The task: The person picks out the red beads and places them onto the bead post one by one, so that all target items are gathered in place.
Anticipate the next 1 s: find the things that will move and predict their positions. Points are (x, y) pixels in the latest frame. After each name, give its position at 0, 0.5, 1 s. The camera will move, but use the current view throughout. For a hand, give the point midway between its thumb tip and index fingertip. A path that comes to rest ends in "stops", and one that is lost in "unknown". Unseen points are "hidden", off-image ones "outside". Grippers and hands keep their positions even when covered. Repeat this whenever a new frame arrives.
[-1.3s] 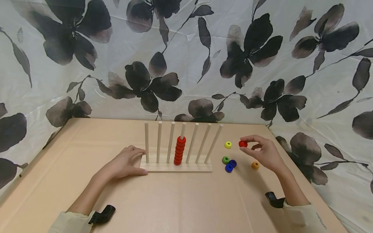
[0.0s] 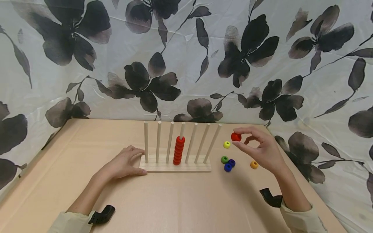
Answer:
red bead: (236, 137) (229, 129) hidden
right hand: (235, 139) (227, 132) unknown

